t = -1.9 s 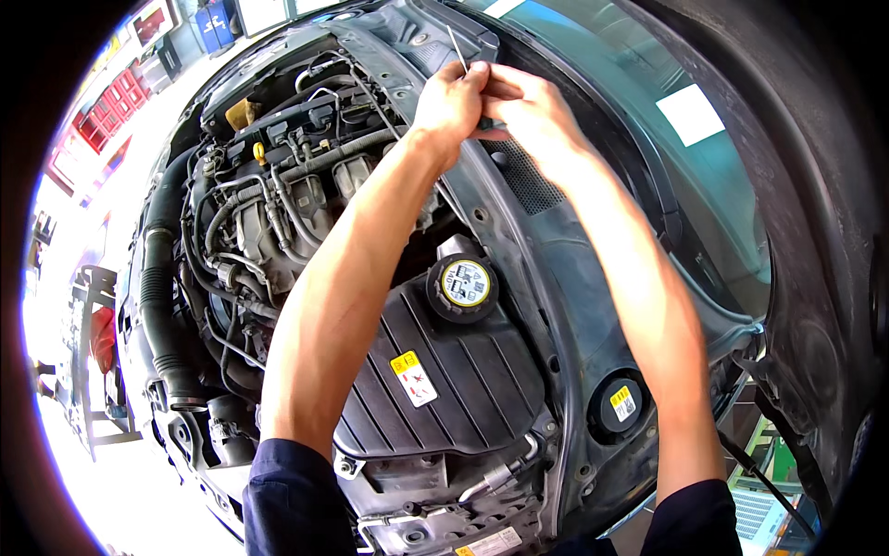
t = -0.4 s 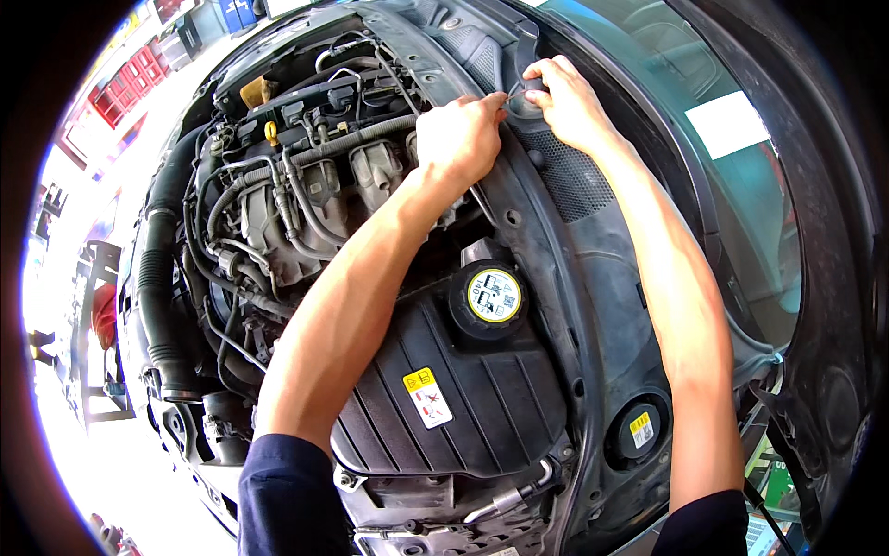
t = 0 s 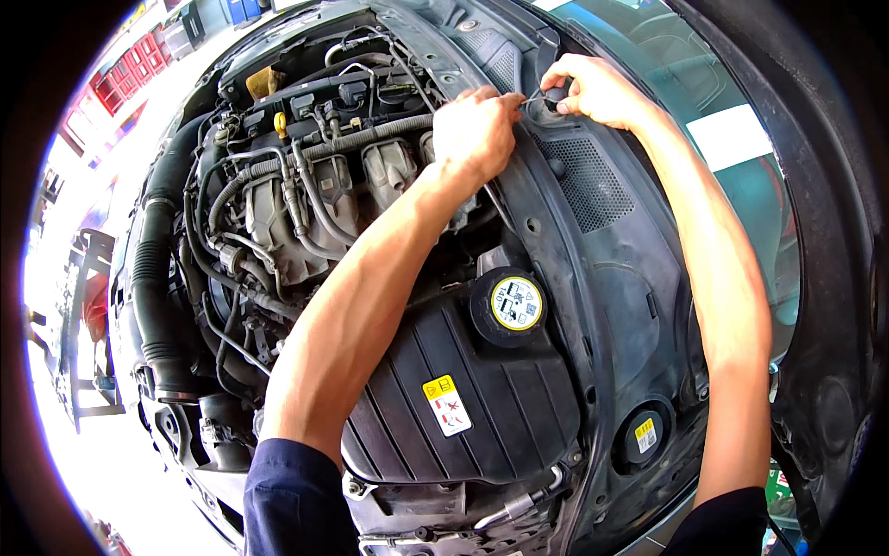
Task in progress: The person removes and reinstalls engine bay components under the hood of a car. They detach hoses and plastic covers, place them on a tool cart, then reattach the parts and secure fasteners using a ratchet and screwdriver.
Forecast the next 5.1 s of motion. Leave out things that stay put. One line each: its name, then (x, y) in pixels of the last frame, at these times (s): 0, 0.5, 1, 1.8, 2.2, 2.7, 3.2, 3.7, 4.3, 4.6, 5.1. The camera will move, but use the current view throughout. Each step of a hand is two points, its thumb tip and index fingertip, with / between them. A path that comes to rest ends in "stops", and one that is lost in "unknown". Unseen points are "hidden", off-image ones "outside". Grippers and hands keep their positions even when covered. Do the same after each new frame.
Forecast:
small green-handled screwdriver: (522, 103) (521, 105) (514, 108) (551, 123) hidden hidden hidden hidden hidden hidden hidden
left hand: (523, 108)/(518, 94) (522, 116)/(521, 107) (519, 134)/(522, 120) (570, 189)/(549, 161) outside unknown
right hand: (559, 108)/(547, 82) (558, 101)/(550, 82) (548, 105)/(543, 90) (589, 56)/(582, 54) outside unknown

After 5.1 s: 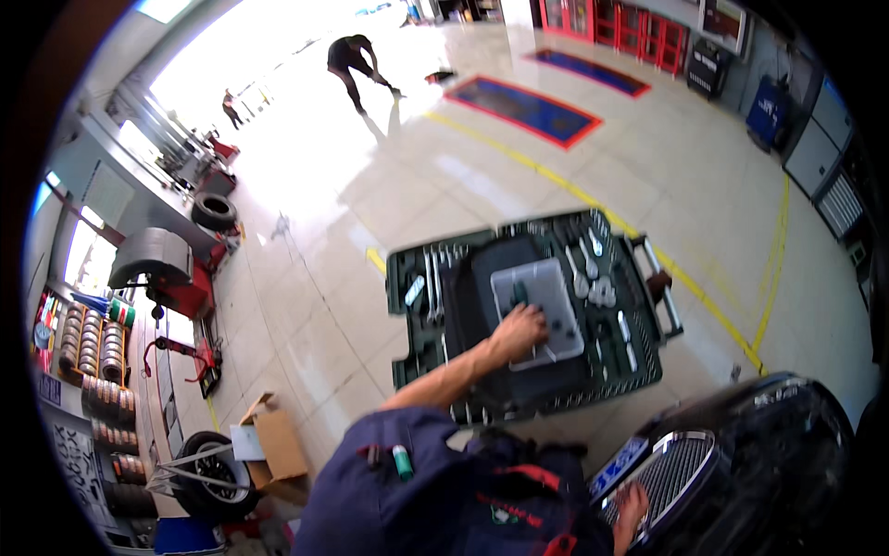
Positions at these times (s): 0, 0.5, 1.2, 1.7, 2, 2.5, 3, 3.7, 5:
small green-handled screwdriver: (535, 317) (598, 298) (658, 258) (695, 230) hidden hidden hidden hidden hidden
left hand: (528, 343)/(538, 340) (586, 317)/(585, 311) (658, 239)/(648, 235) (769, 302)/(765, 302) (830, 344)/(828, 351) unknown
right hand: (636, 486)/(632, 482) (724, 444)/(719, 441) (755, 287)/(748, 290) (737, 209)/(732, 215) (790, 274)/(784, 280) (838, 338)/(833, 341) (854, 403)/(850, 407) unknown

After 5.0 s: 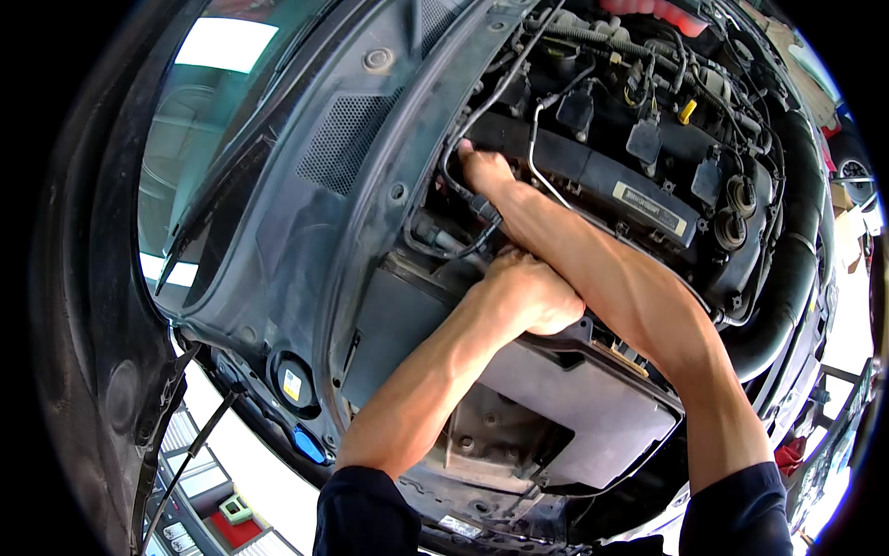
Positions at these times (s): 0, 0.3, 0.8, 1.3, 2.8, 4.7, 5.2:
black air intake pipe with branch hose: (795, 264) (795, 264) (795, 264) (768, 322) hidden hidden (805, 518)
left hand: (577, 297)/(570, 287) (578, 294)/(577, 280) (585, 282)/(566, 259) (652, 298)/(643, 278) unknown
right hand: (449, 135)/(442, 166) (452, 156)/(456, 161) (433, 176)/(450, 181) (766, 391)/(764, 384) unknown

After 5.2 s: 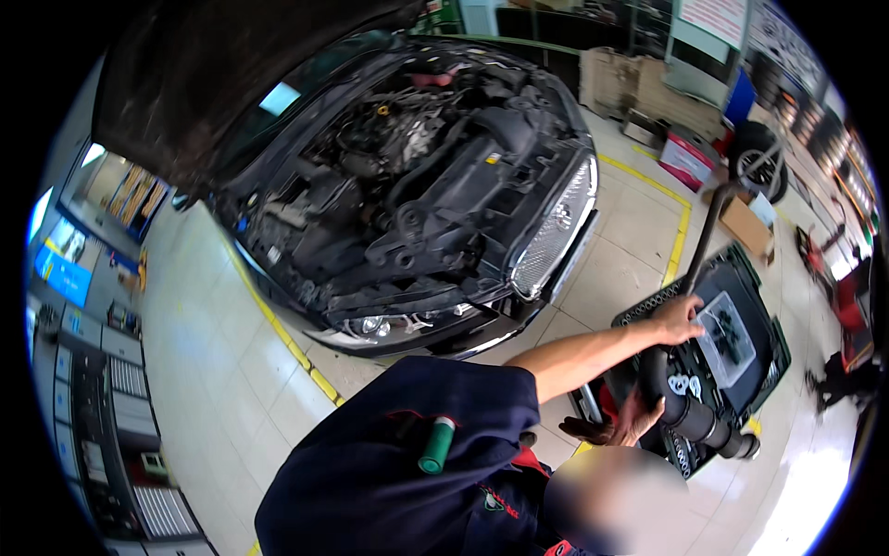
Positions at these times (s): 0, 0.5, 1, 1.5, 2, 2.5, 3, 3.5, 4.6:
left hand: (702, 335)/(699, 307) (445, 303)/(446, 298) (313, 203)/(302, 194) (339, 167)/(329, 163) (347, 147)/(338, 144) (323, 157)/(314, 154) (261, 192)/(254, 189) (252, 191)/(249, 182) (257, 186)/(255, 179)
right hand: (656, 395)/(660, 378) (643, 383)/(624, 379) (452, 288)/(457, 296) (391, 172)/(395, 172) (362, 144)/(367, 147) (341, 149)/(344, 154) (326, 164)/(330, 169) (327, 165)/(332, 172) (331, 160)/(337, 166)

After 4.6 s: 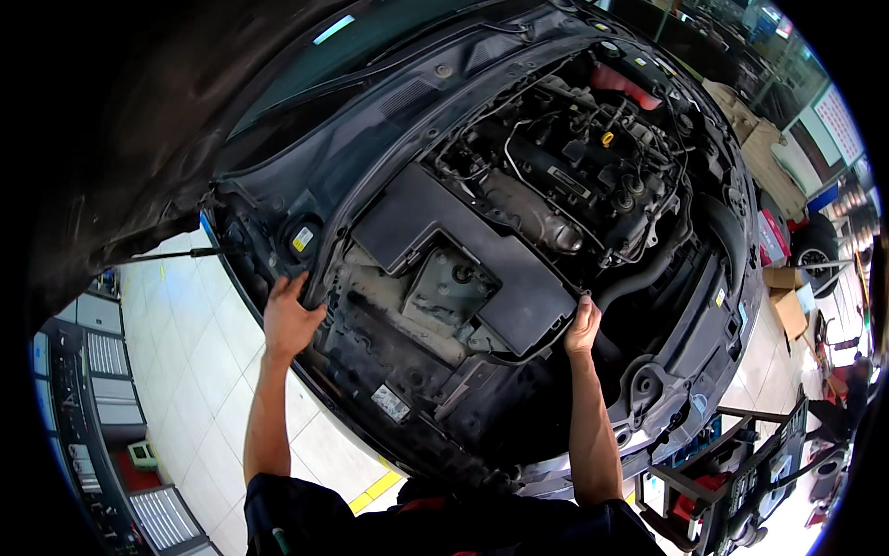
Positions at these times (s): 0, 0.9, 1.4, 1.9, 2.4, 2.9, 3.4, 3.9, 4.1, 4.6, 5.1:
left hand: (319, 306)/(301, 273) (356, 288)/(337, 256) (373, 256)/(356, 233) (377, 246)/(358, 228) (375, 246)/(354, 227) (369, 248)/(350, 228) (360, 255)/(343, 233) (361, 259)/(343, 236) (368, 252)/(349, 231) (388, 284)/(366, 258) (653, 448)/(651, 427)
right hand: (585, 294)/(569, 289) (600, 271)/(585, 270) (506, 126)/(499, 125) (491, 101)/(485, 105) (491, 104)/(485, 105) (489, 106)/(480, 106) (473, 121)/(463, 124) (469, 149)/(470, 154) (477, 160)/(478, 167) (664, 316)/(657, 312) (699, 519)/(694, 512)

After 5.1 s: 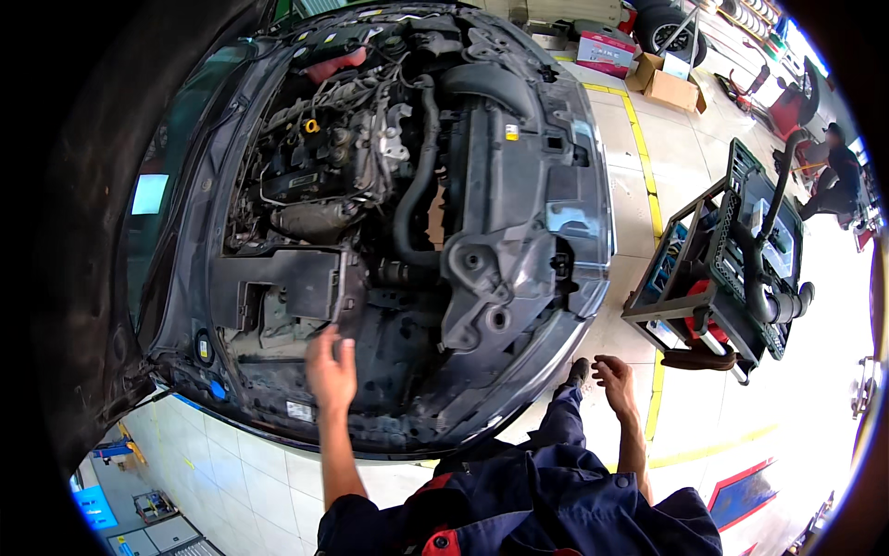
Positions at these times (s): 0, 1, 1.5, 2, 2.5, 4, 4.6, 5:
left hand: (349, 343)/(335, 330) (587, 265)/(561, 268) (533, 284)/(504, 285) (546, 275)/(514, 279) (557, 200)/(526, 200) (707, 126)/(697, 121) (685, 65)/(680, 64) (639, 38)/(635, 40)
right hand: (603, 362)/(598, 358) (758, 280)/(748, 279) (733, 294)/(729, 303) (739, 273)/(736, 282) (734, 271)/(731, 282) (832, 244)/(832, 244) (795, 180)/(788, 174) (786, 160)/(780, 158)

